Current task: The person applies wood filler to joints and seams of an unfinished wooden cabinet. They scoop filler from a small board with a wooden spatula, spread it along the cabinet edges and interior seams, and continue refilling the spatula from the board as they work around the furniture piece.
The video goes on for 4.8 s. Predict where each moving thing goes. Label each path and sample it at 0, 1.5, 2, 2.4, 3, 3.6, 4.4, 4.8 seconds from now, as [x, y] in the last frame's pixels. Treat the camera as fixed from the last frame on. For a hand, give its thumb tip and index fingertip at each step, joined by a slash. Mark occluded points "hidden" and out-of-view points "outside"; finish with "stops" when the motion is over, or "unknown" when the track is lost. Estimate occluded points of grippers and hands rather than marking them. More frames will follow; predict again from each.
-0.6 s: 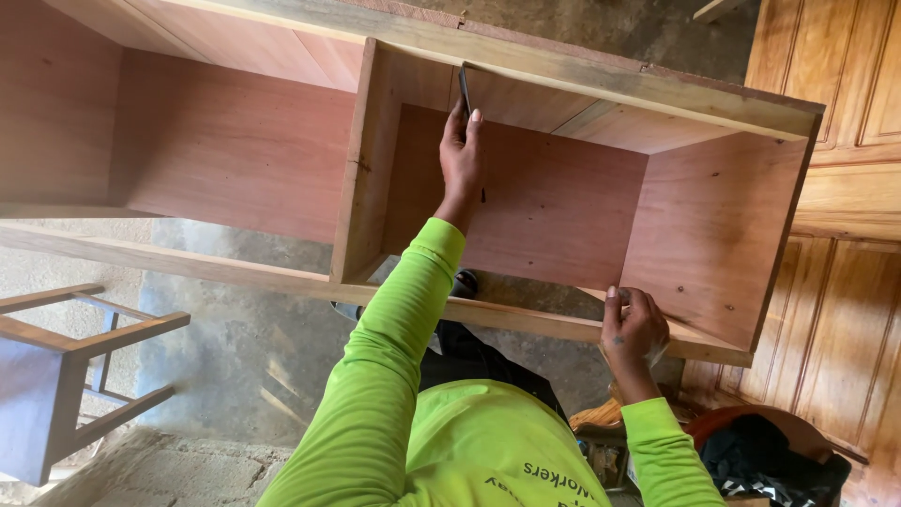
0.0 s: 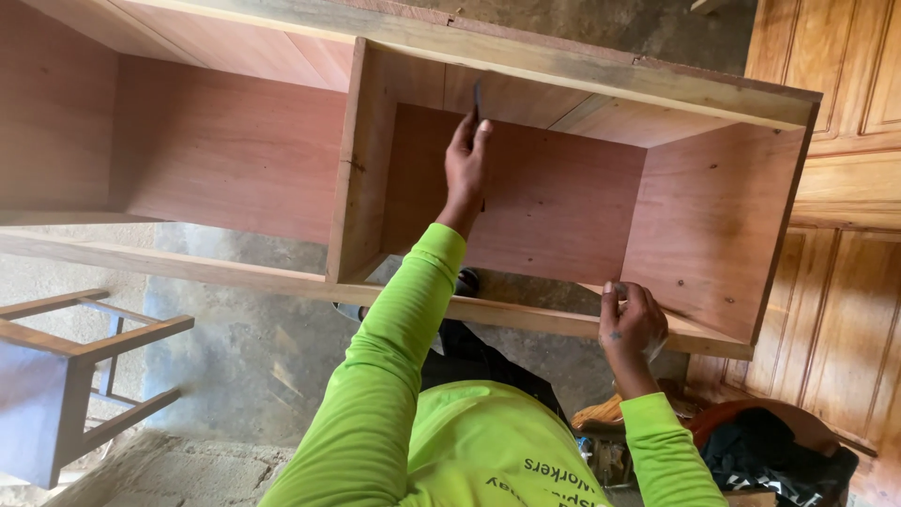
dark flat scraper blade: [476, 113] [479, 100] [485, 262] [319, 422] outside outside outside outside
left hand: [483, 119]/[472, 106] [493, 108]/[476, 92] [483, 245]/[502, 229] [297, 406]/[345, 381] outside outside outside outside
right hand: [609, 284]/[615, 290] [608, 282]/[615, 289] [611, 279]/[605, 273] [348, 399]/[355, 334] outside/[76, 479] [177, 215]/[196, 236] outside outside

